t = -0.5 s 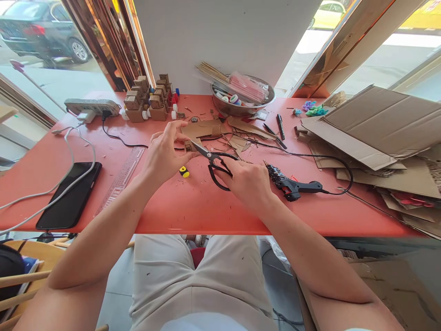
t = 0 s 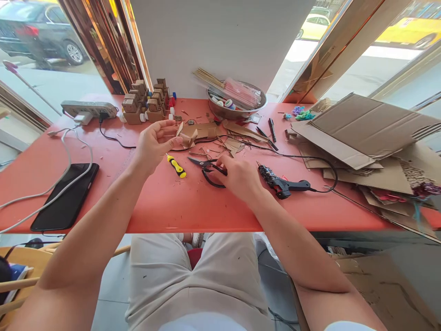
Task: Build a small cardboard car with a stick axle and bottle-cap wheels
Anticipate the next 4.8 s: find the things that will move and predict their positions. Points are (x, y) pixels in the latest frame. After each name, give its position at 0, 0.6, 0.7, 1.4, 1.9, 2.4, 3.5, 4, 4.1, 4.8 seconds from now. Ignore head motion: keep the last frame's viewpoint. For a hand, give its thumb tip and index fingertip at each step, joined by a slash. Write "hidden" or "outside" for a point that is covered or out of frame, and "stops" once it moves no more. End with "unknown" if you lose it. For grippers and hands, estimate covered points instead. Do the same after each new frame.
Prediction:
black hot glue gun: (278, 183) (277, 182) (277, 182) (245, 118) (239, 134) (240, 136) (240, 137) (240, 136) (240, 136) (233, 143)
left hand: (186, 140)/(176, 124) (186, 135)/(186, 133) (188, 138)/(188, 136) (180, 133)/(181, 135) (178, 135)/(179, 131) (179, 136)/(179, 128) (179, 135)/(177, 132) (177, 134)/(177, 127) (177, 134)/(178, 126) (189, 145)/(188, 131)
right hand: (211, 169)/(212, 166) (290, 191)/(272, 173) (287, 190)/(269, 176) (228, 133)/(233, 147) (230, 143)/(229, 163) (228, 144)/(226, 163) (226, 143)/(227, 165) (225, 143)/(227, 162) (222, 143)/(228, 162) (216, 152)/(221, 164)

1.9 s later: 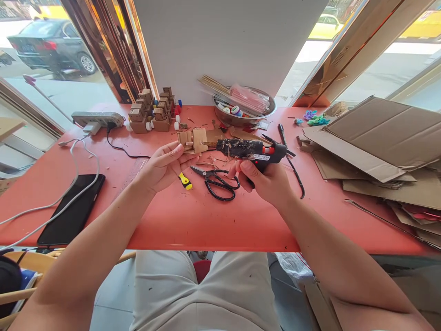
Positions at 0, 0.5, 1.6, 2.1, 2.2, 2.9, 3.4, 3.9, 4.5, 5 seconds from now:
small folded cardboard chassis: (194, 141) (193, 140) (192, 140) (191, 139) (190, 139) (195, 145) stops
black hot glue gun: (251, 152) (251, 154) (251, 156) (251, 155) (251, 155) (243, 160) (232, 166) stops
left hand: (184, 145)/(184, 141) (184, 146)/(185, 138) (184, 146)/(183, 142) (182, 144)/(183, 137) (182, 144)/(183, 136) (195, 155)/(193, 141) (199, 158)/(197, 143) (199, 156)/(196, 142) (198, 156)/(195, 141) (193, 155)/(193, 140)
right hand: (240, 160)/(237, 176) (238, 161)/(234, 176) (235, 160)/(235, 178) (234, 161)/(236, 176) (231, 160)/(236, 175) (224, 167)/(229, 177) (213, 172)/(228, 179) (213, 173)/(224, 178) (216, 170)/(228, 178) (215, 171)/(224, 176)

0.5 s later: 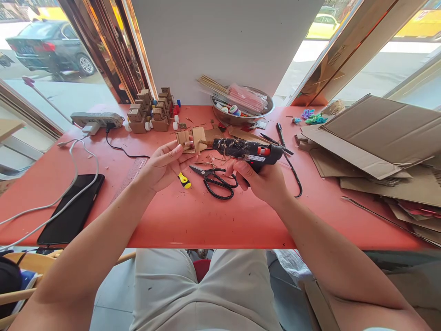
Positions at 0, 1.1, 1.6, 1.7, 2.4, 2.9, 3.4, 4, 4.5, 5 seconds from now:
small folded cardboard chassis: (192, 140) (191, 140) (189, 138) (189, 138) (193, 144) (194, 150) (193, 148) (194, 148) (193, 148) (186, 139)
black hot glue gun: (248, 152) (248, 153) (248, 153) (248, 153) (241, 158) (230, 165) (230, 164) (233, 163) (231, 164) (238, 154)
left hand: (183, 146)/(184, 137) (183, 145)/(182, 142) (181, 144)/(182, 136) (181, 144)/(182, 136) (194, 155)/(192, 140) (198, 157)/(196, 142) (197, 156)/(195, 142) (197, 155)/(193, 140) (192, 154)/(192, 140) (187, 146)/(180, 131)
right hand: (235, 159)/(233, 174) (233, 158)/(234, 177) (232, 159)/(234, 174) (229, 158)/(235, 174) (222, 165)/(227, 175) (211, 170)/(227, 177) (212, 172)/(223, 177) (215, 169)/(226, 177) (214, 170)/(223, 175) (227, 160)/(233, 159)

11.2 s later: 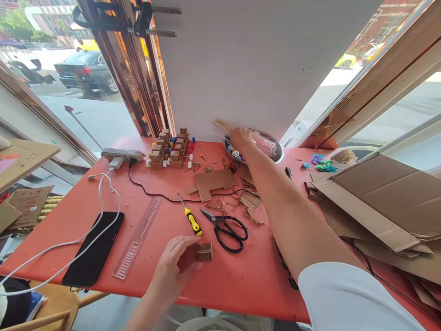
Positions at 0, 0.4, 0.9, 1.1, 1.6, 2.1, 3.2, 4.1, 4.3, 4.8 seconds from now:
long wooden skewer: hidden hidden hidden hidden (257, 100) (314, 240) (329, 289) (255, 250) (255, 249) (233, 241)
left hand: (194, 258)/(201, 242) (196, 258)/(200, 241) (196, 259)/(200, 241) (196, 259)/(200, 241) (195, 258)/(200, 238) (195, 254)/(199, 234) (204, 275)/(197, 244) (203, 262)/(196, 236) (193, 257)/(187, 240) (182, 246)/(183, 251)

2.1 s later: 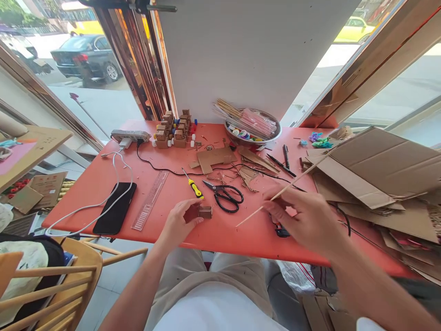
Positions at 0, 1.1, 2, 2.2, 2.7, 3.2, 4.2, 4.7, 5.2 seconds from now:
small folded cardboard chassis: (205, 212) (203, 213) (206, 210) (206, 208) (202, 209) (192, 200) (202, 200) stops
black scissors: (224, 194) (224, 194) (224, 194) (224, 194) (224, 194) (227, 207) (230, 213) stops
long wooden skewer: (292, 183) (303, 222) (248, 205) (248, 204) (230, 202) (222, 185) (232, 189) stops
left hand: (198, 217)/(202, 202) (206, 222)/(200, 204) (205, 216)/(199, 199) (197, 212)/(192, 203) (187, 207)/(188, 212) (182, 203)/(181, 208) (191, 203)/(188, 209) stops
right hand: (258, 199)/(262, 207) (261, 214)/(252, 217) (232, 199)/(225, 207) (233, 196)/(225, 205) (228, 197)/(222, 207) (234, 217)/(229, 211) (225, 218)/(225, 224) (224, 210)/(229, 221) (227, 217)/(225, 224)

